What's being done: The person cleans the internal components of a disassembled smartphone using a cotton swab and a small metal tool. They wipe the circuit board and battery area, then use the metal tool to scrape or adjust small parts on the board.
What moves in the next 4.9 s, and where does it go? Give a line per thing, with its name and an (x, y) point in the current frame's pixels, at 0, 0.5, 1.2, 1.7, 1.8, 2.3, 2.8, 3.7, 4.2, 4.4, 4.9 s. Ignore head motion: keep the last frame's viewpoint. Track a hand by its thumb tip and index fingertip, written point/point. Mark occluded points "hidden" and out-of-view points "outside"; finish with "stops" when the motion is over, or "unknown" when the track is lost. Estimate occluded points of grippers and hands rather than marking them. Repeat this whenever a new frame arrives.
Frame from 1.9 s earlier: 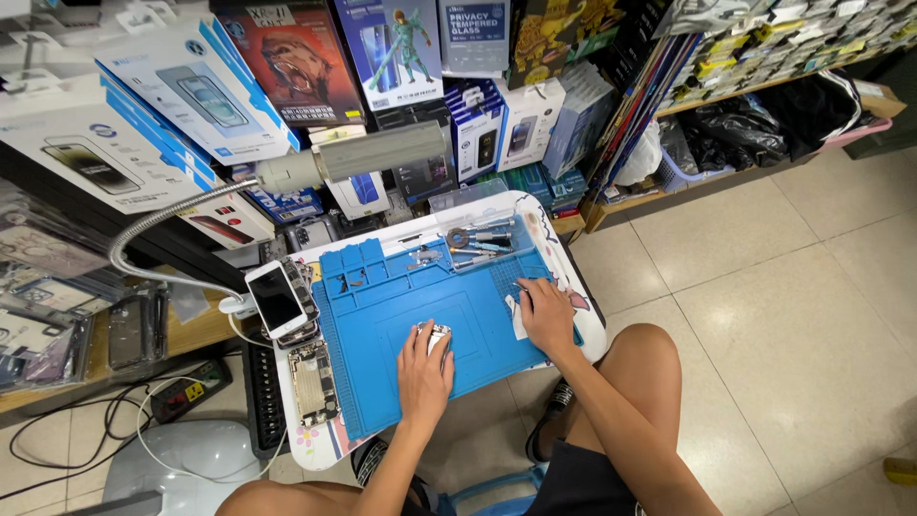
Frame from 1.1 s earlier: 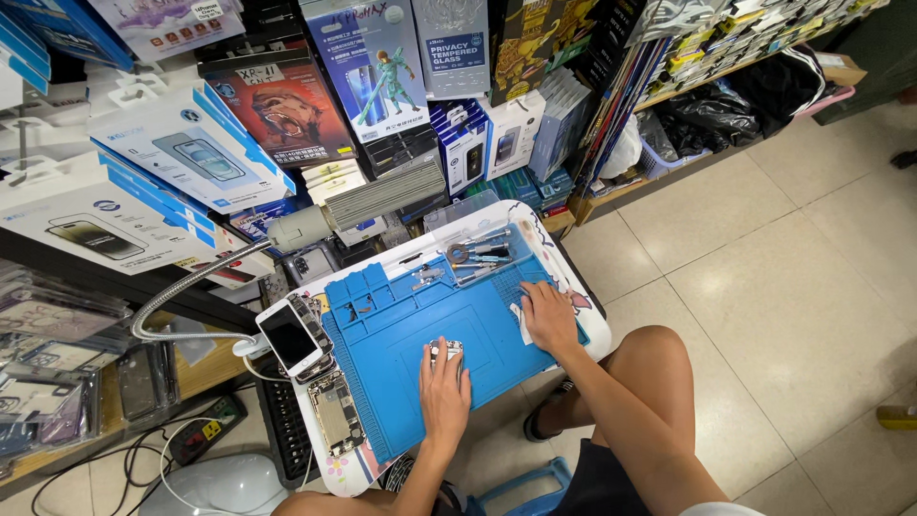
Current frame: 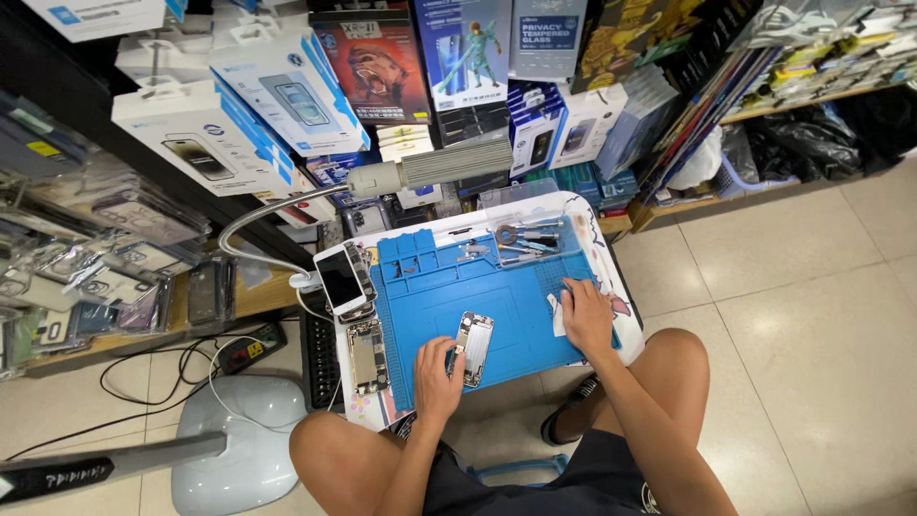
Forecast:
curved metal tweezers: hidden (567, 292) (592, 299) (675, 287) (684, 289) (669, 298) (668, 302) (649, 293) (648, 289) stops
left hand: (463, 353)/(458, 347) (487, 377)/(460, 344) (475, 370)/(470, 342) (469, 364)/(465, 338) stops
right hand: (564, 291)/(565, 282) (567, 292)/(563, 285) (587, 295)/(576, 286) (670, 283)/(665, 275) (676, 283)/(673, 280) (659, 299)/(658, 310) (662, 304)/(658, 313) (641, 290)/(647, 292) (650, 294)/(651, 292) (655, 293)/(659, 288) (660, 292)/(662, 286)

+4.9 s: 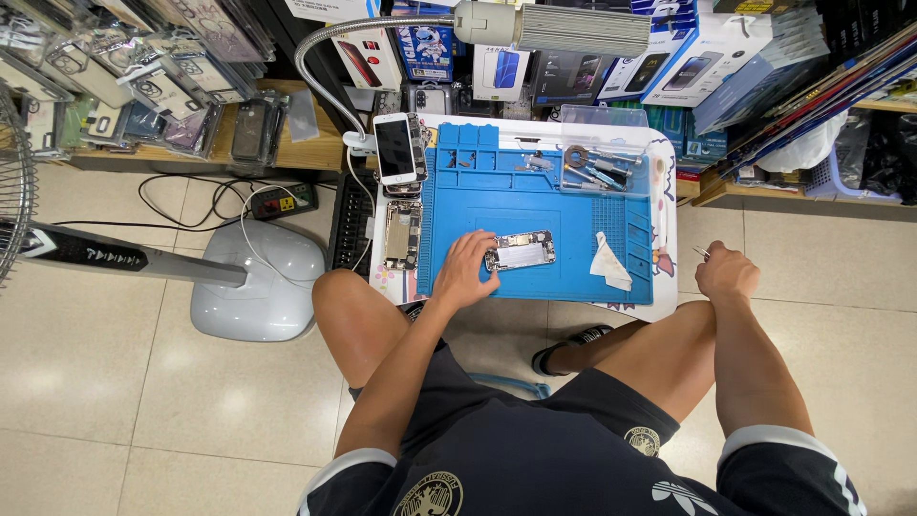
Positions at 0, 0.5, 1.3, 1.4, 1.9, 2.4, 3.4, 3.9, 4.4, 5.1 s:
curved metal tweezers: (705, 255) (709, 256) (715, 306) (717, 310) hidden hidden hidden (701, 279) (700, 276) (575, 228)
right hand: (710, 266)/(713, 261) (716, 267)/(718, 262) (710, 310)/(721, 328) (716, 319)/(725, 334) (715, 311)/(721, 324) (713, 307)/(718, 314) (708, 313)/(724, 321) (706, 280)/(716, 285) (702, 278)/(712, 286) (564, 229)/(562, 221)

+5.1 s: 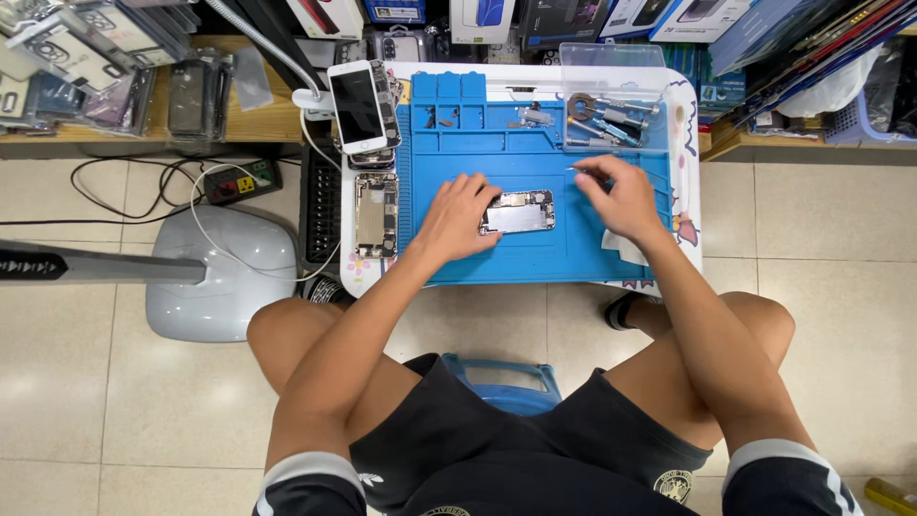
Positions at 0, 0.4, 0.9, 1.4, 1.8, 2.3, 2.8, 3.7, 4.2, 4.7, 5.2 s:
opened smartphone with silver battery bay: (516, 212) (511, 193) (495, 179) (496, 178) (496, 178) (496, 178) (496, 178) (498, 187) stops
curved metal tweezers: (592, 175) (562, 182) (563, 197) (562, 200) (562, 199) (560, 192) (558, 191) (581, 173) (576, 185) (566, 191) (562, 193)
left hand: (495, 238)/(498, 196) (517, 217)/(521, 187) (503, 199)/(514, 190) (501, 202)/(518, 191) (501, 204)/(519, 192) (502, 201)/(519, 192) (502, 201)/(519, 191) (504, 211)/(518, 185) (506, 212)/(528, 186) stops
right hand: (578, 176)/(574, 166) (545, 180)/(543, 174) (544, 190)/(540, 185) (546, 192)/(542, 192) (546, 191)/(541, 191) (546, 185)/(539, 183) (545, 185)/(539, 183) (572, 165)/(566, 163) (561, 182)/(560, 181) (550, 186)/(552, 189) (550, 189)/(551, 191)

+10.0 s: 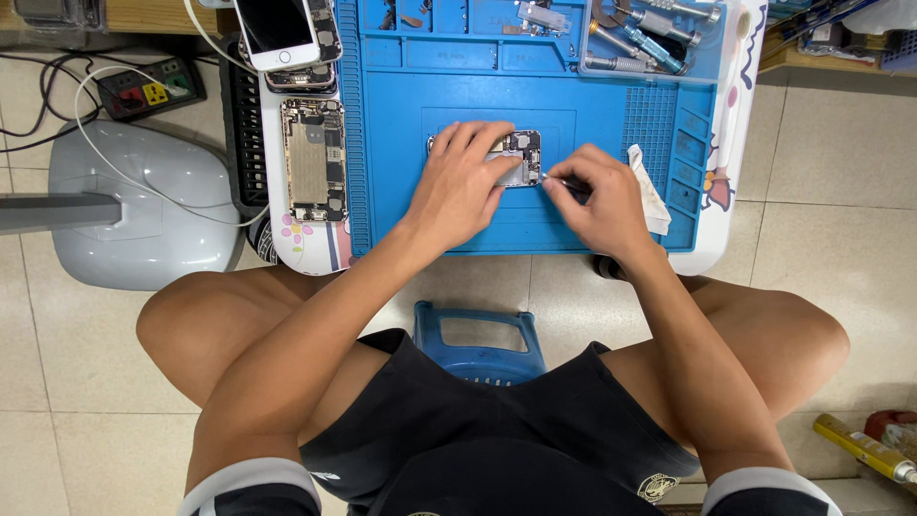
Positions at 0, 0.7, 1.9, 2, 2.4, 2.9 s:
curved metal tweezers: (572, 183) (625, 145) stops
white toothbrush: hidden (735, 105) (575, 176) (574, 169) (570, 177) (571, 157)
left hand: (495, 187)/(515, 165) (485, 189)/(528, 170) (485, 182)/(511, 144) stops
right hand: (548, 180)/(548, 180) (747, 68)/(756, 51) (592, 183)/(587, 176) (591, 176)/(585, 171) (588, 179)/(580, 179) (590, 163)/(583, 163)

